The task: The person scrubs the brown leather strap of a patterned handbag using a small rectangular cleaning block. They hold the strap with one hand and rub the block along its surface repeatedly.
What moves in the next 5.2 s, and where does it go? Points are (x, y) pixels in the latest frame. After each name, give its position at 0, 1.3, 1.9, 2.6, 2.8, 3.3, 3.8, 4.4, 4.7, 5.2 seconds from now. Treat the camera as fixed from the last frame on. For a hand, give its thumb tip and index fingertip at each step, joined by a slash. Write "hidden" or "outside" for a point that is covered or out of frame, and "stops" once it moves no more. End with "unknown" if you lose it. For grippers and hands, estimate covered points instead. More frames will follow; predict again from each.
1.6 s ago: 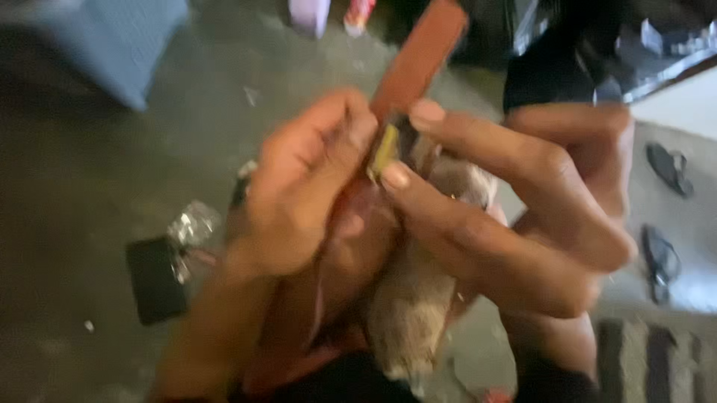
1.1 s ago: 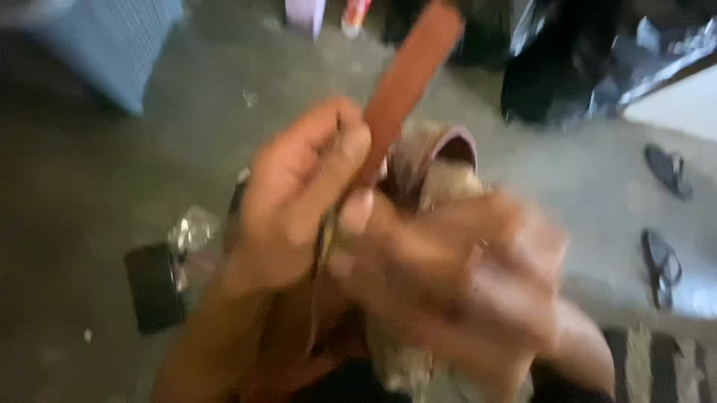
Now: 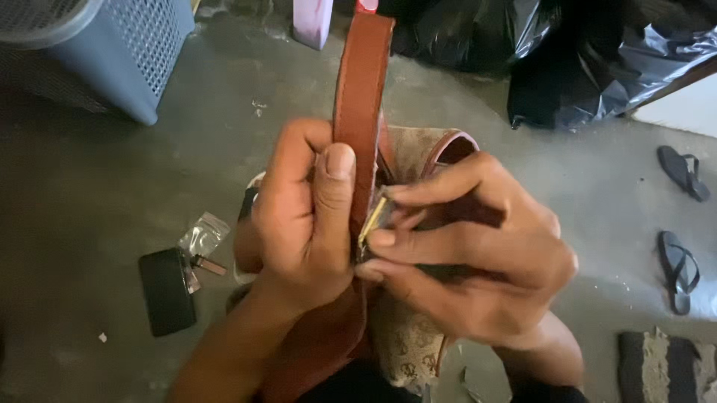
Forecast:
patterned handbag with brown leather strap: (406, 319) (407, 301) (397, 307) (400, 304) (399, 304) (409, 296) (413, 289) (401, 315) stops
small grey and yellow cleaning block: (374, 224) (390, 242) (388, 240) (393, 241) (390, 242) (389, 224) (407, 204) (371, 266) (371, 257) (373, 258)
left hand: (330, 152)/(344, 167) (366, 173)/(374, 185) (377, 159)/(376, 186) (396, 165)/(391, 187) (390, 170)/(399, 184) (394, 161)/(389, 181) (384, 151)/(383, 179) (384, 171)/(392, 193) (386, 171)/(391, 192) (389, 176)/(390, 199)
right hand: (370, 273)/(390, 252) (378, 252)/(395, 241) (373, 258)/(386, 236) (390, 240)/(434, 213) (387, 247)/(433, 220) (405, 213)/(489, 201) (396, 219)/(469, 209) (376, 279)/(411, 267) (390, 229)/(439, 228) (381, 246)/(446, 229)

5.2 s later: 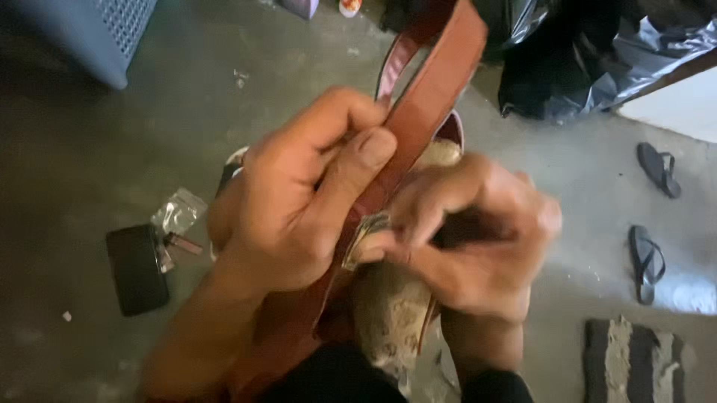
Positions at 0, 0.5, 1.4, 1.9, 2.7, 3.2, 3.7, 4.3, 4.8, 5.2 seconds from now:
patterned handbag with brown leather strap: (394, 297) (395, 293) (401, 267) (384, 260) (387, 259) (391, 263) (389, 272) (385, 276) (400, 261) (404, 263)
small grey and yellow cleaning block: (365, 236) (366, 237) (403, 167) (377, 148) (392, 157) (375, 181) (362, 209) (364, 196) (426, 129) (396, 151)
left hand: (389, 145)/(387, 173) (392, 136)/(392, 157) (376, 132)/(372, 155) (329, 100)/(304, 160) (357, 134)/(333, 184) (351, 121)/(333, 178) (356, 118)/(338, 170) (347, 127)/(330, 185) (348, 119)/(328, 177) (348, 120)/(350, 168)
right hand: (375, 224)/(447, 208) (384, 227)/(442, 231) (397, 175)/(446, 155) (363, 143)/(382, 163) (395, 140)/(403, 162) (349, 222)/(374, 223) (385, 180)/(385, 198) (356, 231)/(369, 223) (442, 122)/(438, 149) (370, 199)/(384, 195)

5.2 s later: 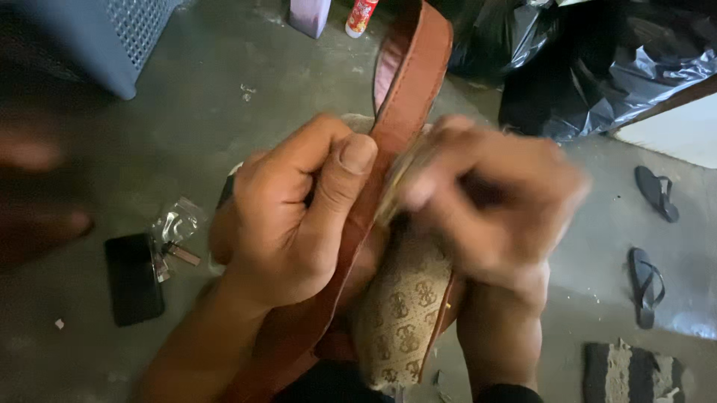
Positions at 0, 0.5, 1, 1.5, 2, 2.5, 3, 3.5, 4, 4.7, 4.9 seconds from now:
patterned handbag with brown leather strap: (410, 291) (410, 292) (412, 289) (393, 311) (393, 287) (388, 281) (392, 280) (372, 279) (375, 284) (376, 299) (374, 298)
small grey and yellow cleaning block: (403, 179) (388, 209) (416, 162) (368, 233) (413, 179) (389, 196) (357, 170) (360, 174) (364, 179) (350, 224) (343, 215)
left hand: (358, 150)/(356, 193) (360, 146)/(339, 205) (357, 147)/(349, 197) (357, 160)/(344, 208) (289, 134)/(301, 188) (289, 133)/(311, 156) (296, 134)/(314, 147) (303, 137)/(328, 154) (312, 140)/(323, 155) stops
right hand: (378, 227)/(391, 221) (413, 156)/(430, 190) (408, 173)/(420, 187) (359, 257)/(391, 248) (421, 177)/(451, 177) (393, 199)/(407, 169) (343, 193)/(384, 135) (363, 169)/(407, 141) (366, 165)/(420, 148) (332, 232)/(376, 217) (347, 247)/(355, 232)

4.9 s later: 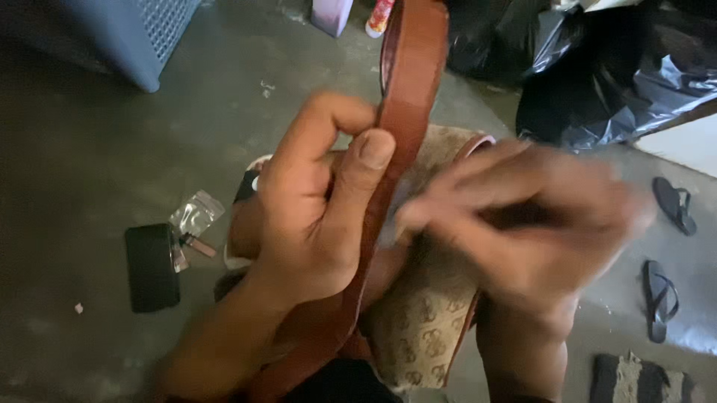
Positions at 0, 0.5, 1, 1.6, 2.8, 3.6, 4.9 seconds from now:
patterned handbag with brown leather strap: (428, 293) (422, 304) (434, 292) (422, 306) (429, 308) (433, 279) (430, 289)
small grey and yellow cleaning block: (398, 210) (382, 242) (400, 218) (381, 243) (382, 245) (491, 152) (368, 210)
left hand: (372, 139)/(375, 154) (386, 140)/(382, 155) (400, 144)/(398, 155) (380, 142)/(380, 162) (393, 142)/(390, 166) (353, 129)/(355, 161) (343, 123)/(358, 147)
right hand: (402, 241)/(409, 227) (401, 253)/(412, 244) (411, 196)/(457, 192) (377, 256)/(395, 239) (411, 251)/(405, 258) (526, 142)/(549, 117) (364, 222)/(394, 203)

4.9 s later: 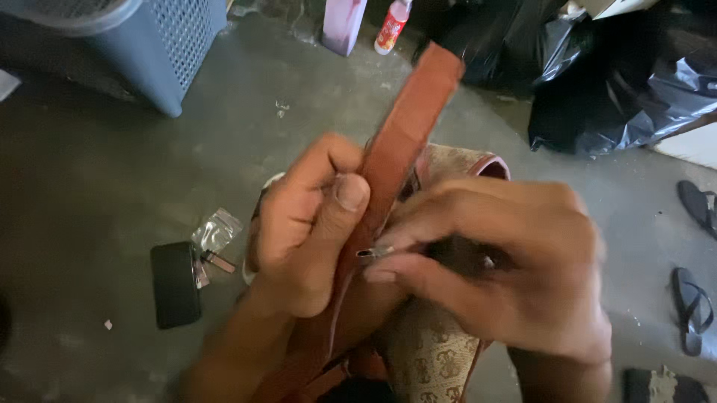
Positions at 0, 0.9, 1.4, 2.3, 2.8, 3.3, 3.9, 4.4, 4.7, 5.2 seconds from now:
patterned handbag with brown leather strap: (431, 330) (489, 364) (499, 357) (474, 326) (470, 325) (479, 313) (471, 323) (474, 308) (477, 319) (465, 311)
small grey and yellow cleaning block: (372, 254) (395, 290) (422, 281) (444, 201) (429, 213) (478, 181) (448, 205) (468, 183) (449, 206) (454, 187)
left hand: (346, 179)/(362, 193) (475, 157)/(419, 193) (473, 95)/(438, 158) (485, 97)/(448, 153) (492, 108)/(461, 164) (484, 115)/(438, 173) (487, 122)/(447, 175) (491, 123)/(470, 173) (486, 127)/(447, 179) (487, 128)/(468, 174)
right hand: (369, 266)/(396, 247) (406, 306)/(418, 290) (430, 291)/(453, 282) (428, 229)/(442, 245) (507, 155)/(515, 213) (443, 201)/(442, 216) (414, 235)/(422, 245) (542, 138)/(529, 177) (428, 217)/(440, 222) (530, 141)/(519, 182)

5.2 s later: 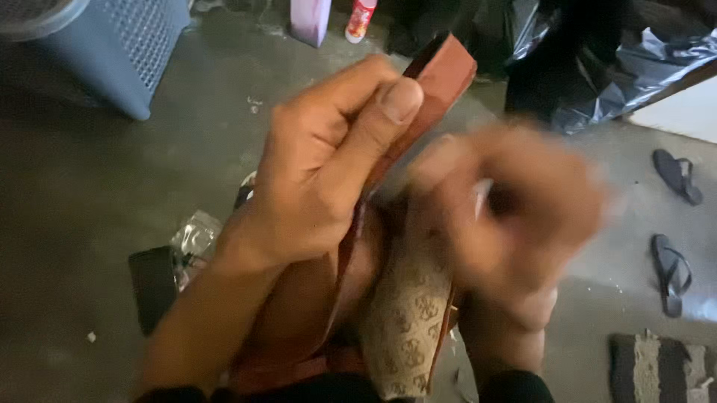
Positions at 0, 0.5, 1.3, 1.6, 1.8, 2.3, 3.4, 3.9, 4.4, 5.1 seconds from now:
patterned handbag with brown leather strap: (410, 291) (406, 306) (420, 283) (445, 273) (460, 270) (450, 266) (449, 272) (444, 276) (440, 282) (433, 295)
small grey and yellow cleaning block: (403, 170) (373, 216) (447, 142) (479, 111) (483, 95) (463, 106) (465, 113) (453, 137) (410, 166) (384, 183)
left hand: (415, 106)/(409, 155) (411, 107)/(387, 166) (414, 102)/(387, 160) (354, 155)/(391, 118) (424, 250)/(380, 114) (364, 238)/(399, 144) (395, 225)/(407, 133) (410, 236)/(397, 125) (393, 245)/(397, 110) (386, 226)/(393, 91)
right hand: (468, 119)/(466, 161) (353, 248)/(370, 246) (471, 134)/(455, 158) (518, 102)/(476, 132) (507, 96)/(480, 128) (485, 101)/(472, 138) (491, 113)/(491, 153) (485, 126)/(476, 170) (430, 145)/(437, 194) (438, 120)/(443, 168)

